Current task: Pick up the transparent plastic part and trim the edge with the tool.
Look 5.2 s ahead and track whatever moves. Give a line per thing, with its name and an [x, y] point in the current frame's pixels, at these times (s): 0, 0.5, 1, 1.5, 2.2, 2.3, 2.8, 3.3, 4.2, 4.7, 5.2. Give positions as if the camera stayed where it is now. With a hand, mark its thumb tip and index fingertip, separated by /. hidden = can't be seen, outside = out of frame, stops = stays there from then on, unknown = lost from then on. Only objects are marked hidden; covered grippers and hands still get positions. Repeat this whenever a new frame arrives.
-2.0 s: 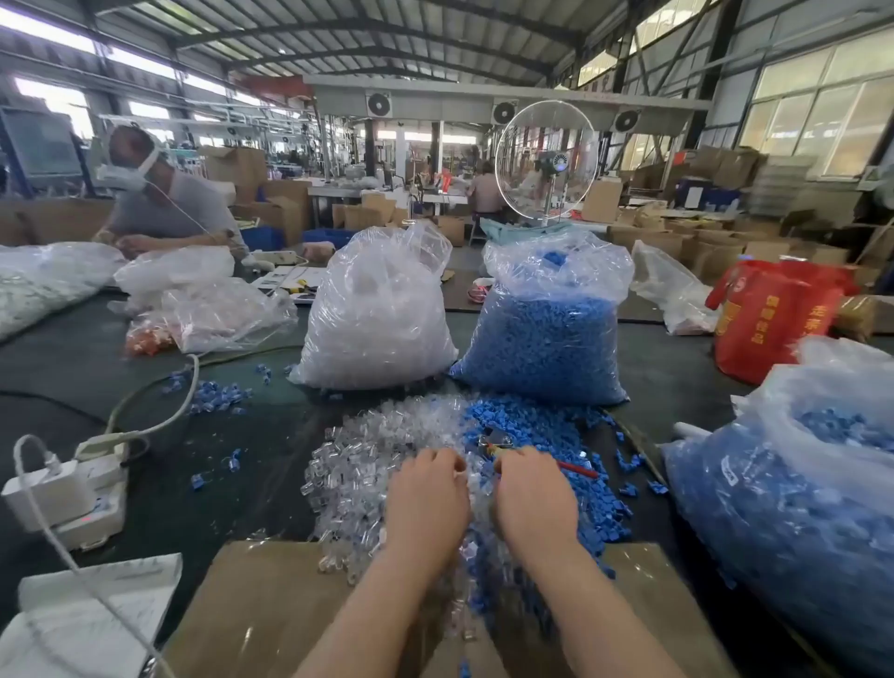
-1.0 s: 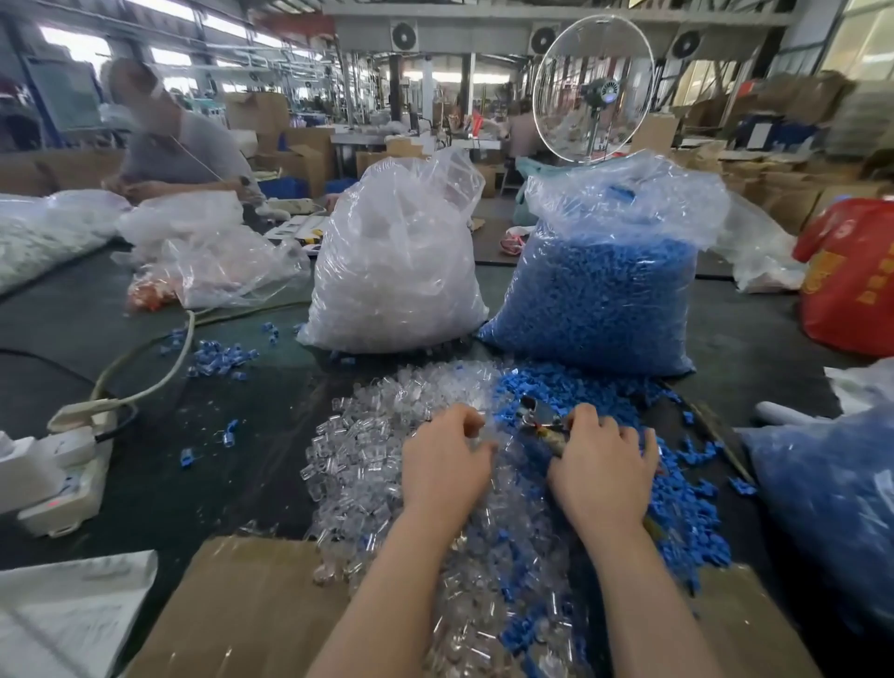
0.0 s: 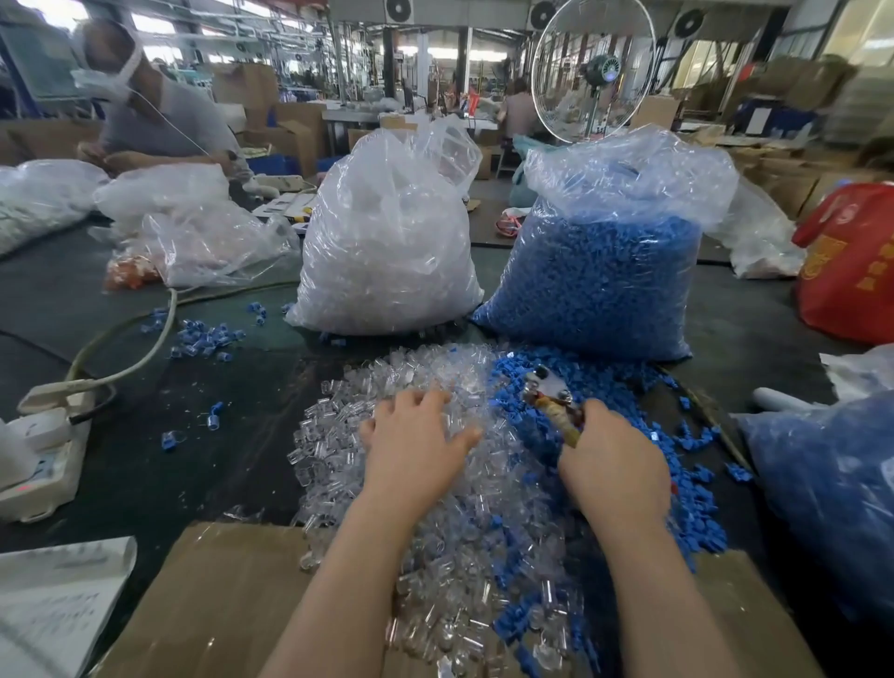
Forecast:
cutting pliers with taped yellow handle: [556, 405] [539, 416] [532, 415] [546, 397] [515, 398] [513, 394] [513, 390] [554, 418] [489, 396] [479, 401] [506, 378]
clear plastic part with blue insert: hidden hidden [452, 405] [450, 401] [463, 403] [463, 402] [474, 405] [468, 406] hidden hidden [488, 398]
left hand: [480, 421]/[451, 387] [479, 433]/[469, 414] [465, 415]/[464, 403] [458, 401]/[456, 382] [465, 406]/[466, 392] [466, 407]/[467, 392] [474, 409]/[477, 396] [471, 415]/[471, 399] [477, 418]/[489, 412] [492, 425]/[490, 421] [484, 403]/[483, 398]
right hand: [574, 437]/[582, 427] [562, 442]/[573, 437] [555, 441]/[561, 436] [559, 428]/[574, 419] [531, 426]/[537, 434] [525, 419]/[530, 433] [507, 413]/[514, 416] [574, 449]/[583, 448] [503, 425]/[496, 396] [497, 431]/[498, 399] [493, 405]/[500, 407]

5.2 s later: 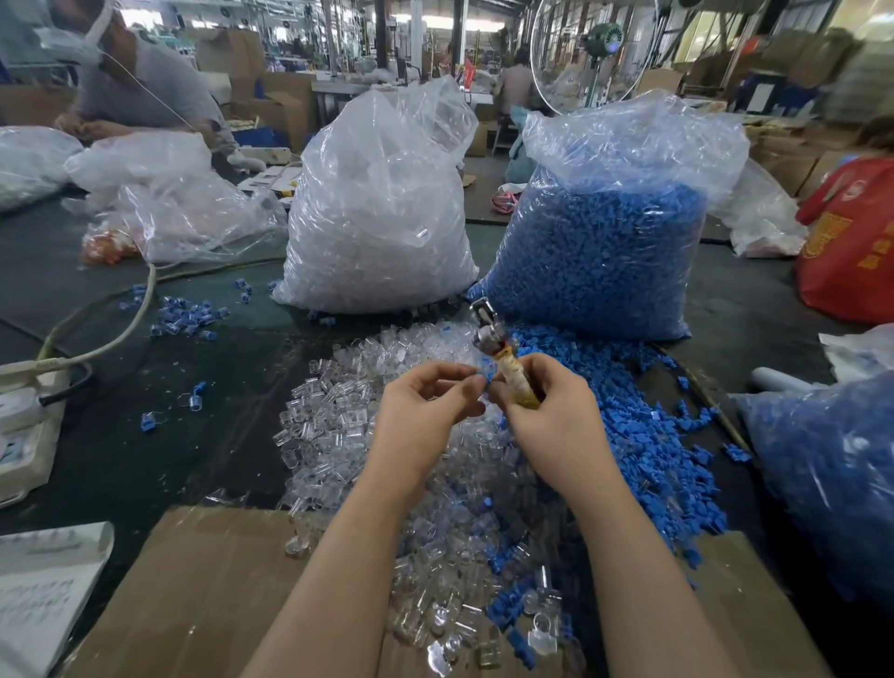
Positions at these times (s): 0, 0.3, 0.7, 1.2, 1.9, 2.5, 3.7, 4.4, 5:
cutting pliers with taped yellow handle: [503, 356] [507, 349] [523, 342] [503, 356] [511, 341] [519, 353] [493, 379] [490, 378] [512, 379]
clear plastic part with blue insert: [483, 377] [489, 371] [463, 368] [483, 377] [489, 371] [459, 356] [454, 350] [450, 351] [244, 403]
left hand: [480, 383]/[478, 378] [480, 379]/[478, 372] [470, 384]/[463, 360] [482, 383]/[485, 364] [488, 383]/[483, 366] [460, 364]/[456, 355] [455, 359]/[456, 349] [449, 358]/[452, 348] [246, 413]/[254, 397]
right hand: [489, 386]/[496, 388] [487, 384]/[492, 384] [502, 373]/[516, 387] [492, 384]/[509, 393] [494, 376]/[496, 384] [504, 384]/[511, 395] [507, 428]/[497, 412] [503, 420]/[498, 417] [520, 413]/[523, 412]

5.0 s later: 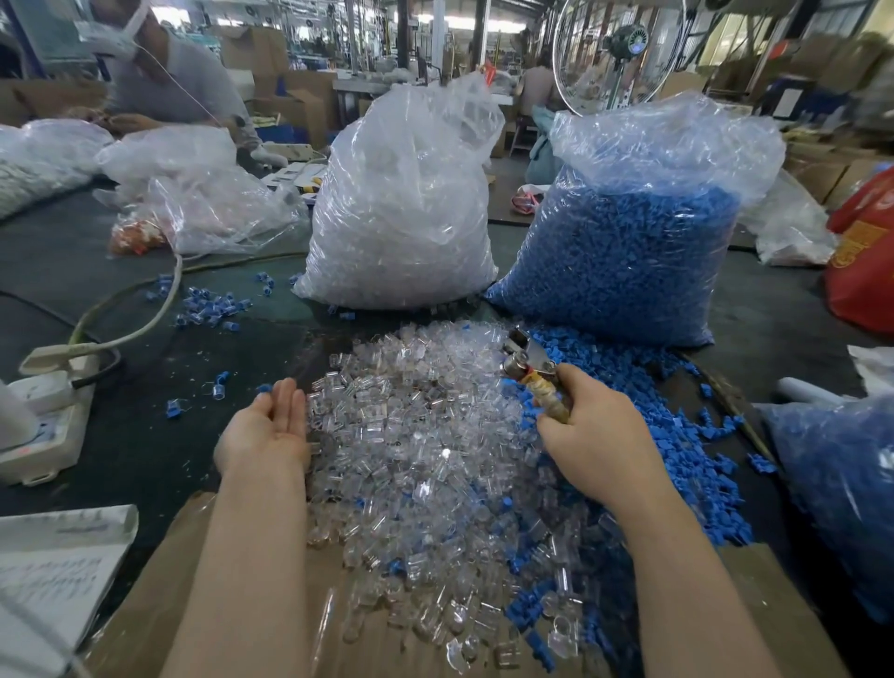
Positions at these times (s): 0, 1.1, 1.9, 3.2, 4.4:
cutting pliers with taped yellow handle: [535, 377] [536, 368] [555, 391] [525, 332] [560, 313]
left hand: [271, 402]/[279, 387] [488, 371]/[475, 364] [493, 417]/[490, 406] [492, 364]/[506, 358] [503, 374]/[497, 372]
right hand: [542, 412]/[546, 411] [556, 402]/[563, 387] [587, 435]/[596, 428] [520, 386]/[512, 383] [520, 359]/[524, 364]

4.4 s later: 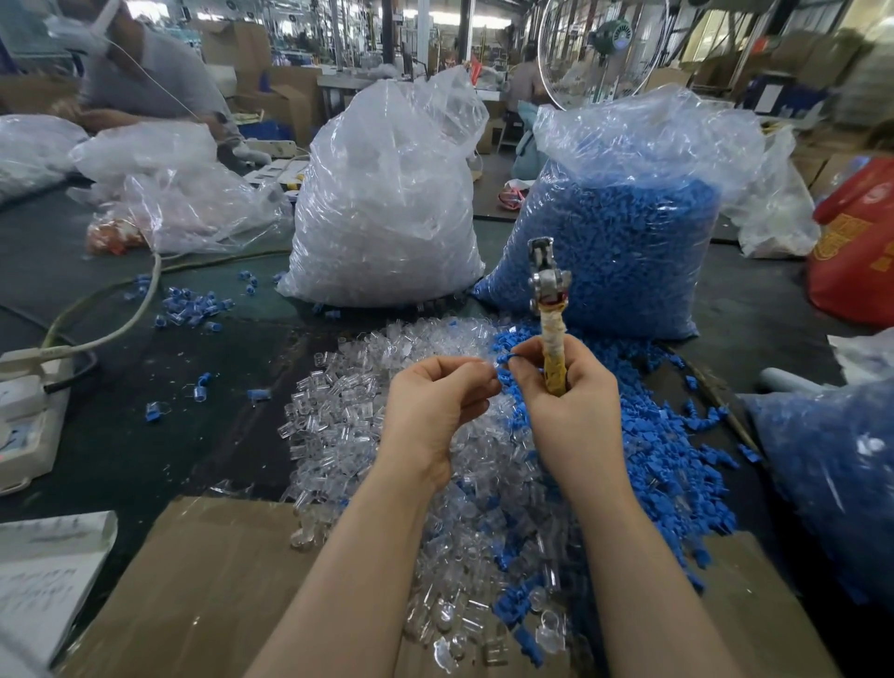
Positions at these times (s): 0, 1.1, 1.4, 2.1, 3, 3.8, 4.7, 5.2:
cutting pliers with taped yellow handle: [550, 309] [536, 307] [530, 323] [506, 329] [510, 327] [532, 320] [511, 331] [532, 349]
clear plastic part with blue insert: [496, 368] [497, 361] [475, 349] [481, 353] [493, 367] [506, 362] [503, 363] [471, 346]
left hand: [493, 371]/[487, 369] [490, 362]/[486, 361] [473, 352]/[466, 350] [472, 357]/[470, 356] [486, 374]/[483, 373] [496, 371]/[503, 352] [494, 376]/[500, 356] [469, 353]/[459, 339]
right hand: [511, 356]/[514, 361] [512, 358]/[503, 357] [512, 369]/[512, 379] [494, 373]/[506, 382] [494, 372]/[504, 379] [513, 363]/[515, 378] [503, 374]/[509, 382] [521, 400]/[524, 399]

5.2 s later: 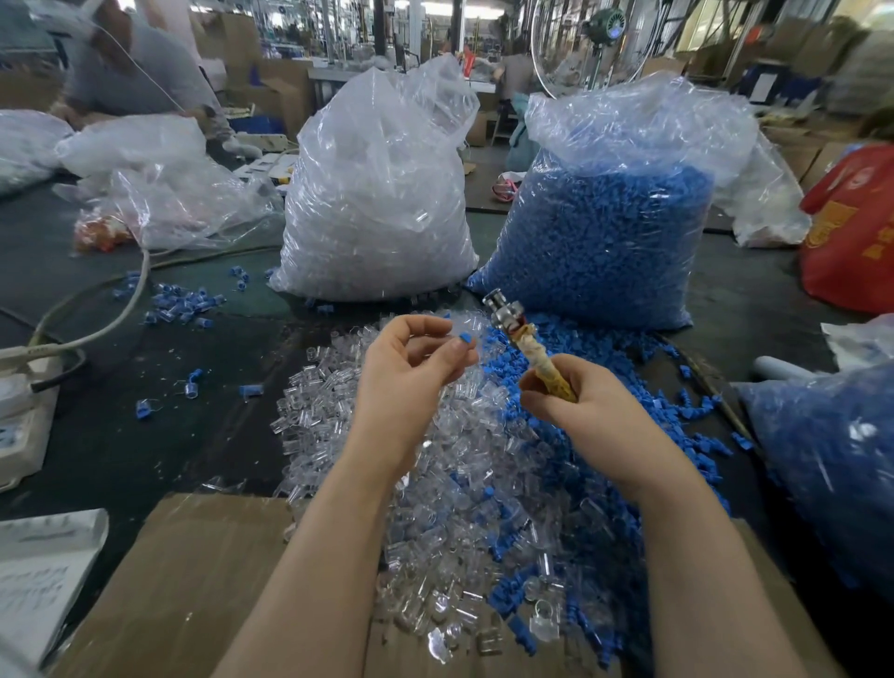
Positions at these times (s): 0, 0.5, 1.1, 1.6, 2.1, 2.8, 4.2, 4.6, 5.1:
cutting pliers with taped yellow handle: [525, 340] [508, 364] [505, 369] [501, 371] [541, 355] [547, 389] [559, 322] [555, 312] [539, 322]
clear plastic part with blue insert: [462, 337] [460, 335] [458, 337] [456, 340] [252, 360] [179, 401] stops
left hand: [462, 344]/[451, 331] [461, 347]/[454, 328] [464, 344]/[452, 323] [460, 351]/[460, 321] [246, 353]/[255, 351] [431, 389]/[423, 363] [491, 397]/[483, 357] [498, 390]/[496, 350] [496, 383]/[494, 361]
right hand: [515, 391]/[517, 390] [509, 423]/[523, 406] [532, 426]/[530, 412] [530, 425]/[525, 413] [557, 383]/[557, 376] [577, 428]/[586, 421] [541, 367]/[539, 370] [511, 360]/[515, 355] [506, 363]/[515, 369]

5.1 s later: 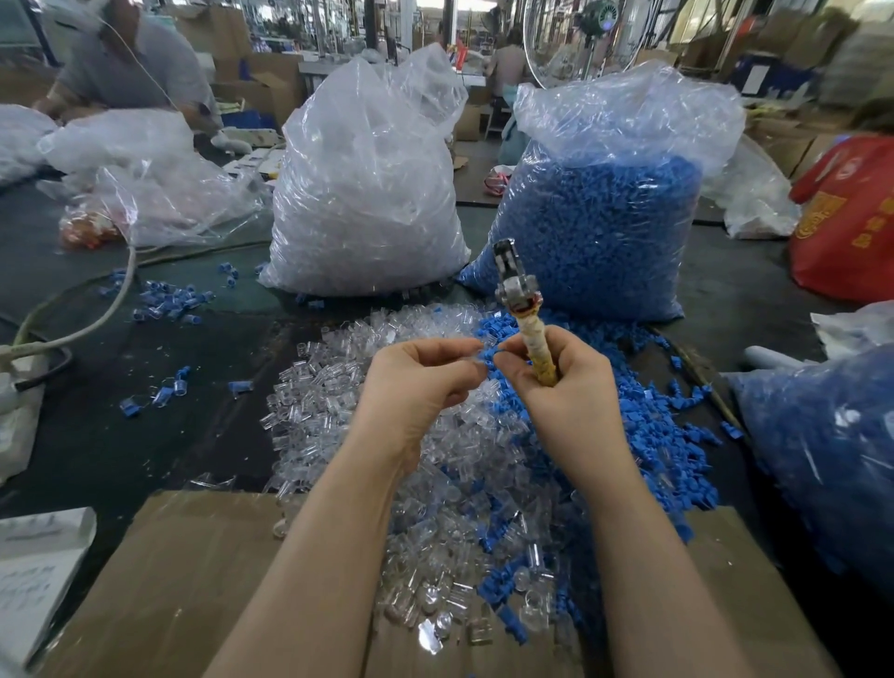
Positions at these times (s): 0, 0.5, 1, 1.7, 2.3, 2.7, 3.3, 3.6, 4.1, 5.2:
cutting pliers with taped yellow handle: [527, 312] [528, 312] [533, 306] [510, 313] [516, 340] [503, 357] [498, 360] [490, 361] [542, 366] [541, 385]
clear plastic part with blue insert: [482, 356] [486, 358] [493, 349] [484, 348] [465, 329] [453, 322] [453, 323] [449, 325] [221, 374] [178, 402]
left hand: [485, 374]/[483, 352] [489, 381]/[490, 347] [486, 361]/[485, 343] [487, 361]/[478, 341] [469, 343]/[455, 318] [458, 334]/[444, 306] [458, 336]/[446, 307] [451, 338]/[443, 311] [214, 371]/[226, 358] [444, 389]/[428, 371]
right hand: [494, 354]/[503, 359] [498, 354]/[500, 357] [502, 350]/[506, 354] [496, 357]/[494, 361] [508, 390]/[513, 390] [500, 410]/[511, 398] [524, 415]/[522, 406] [510, 415]/[515, 406] [568, 394]/[572, 381] [564, 419]/[576, 411]

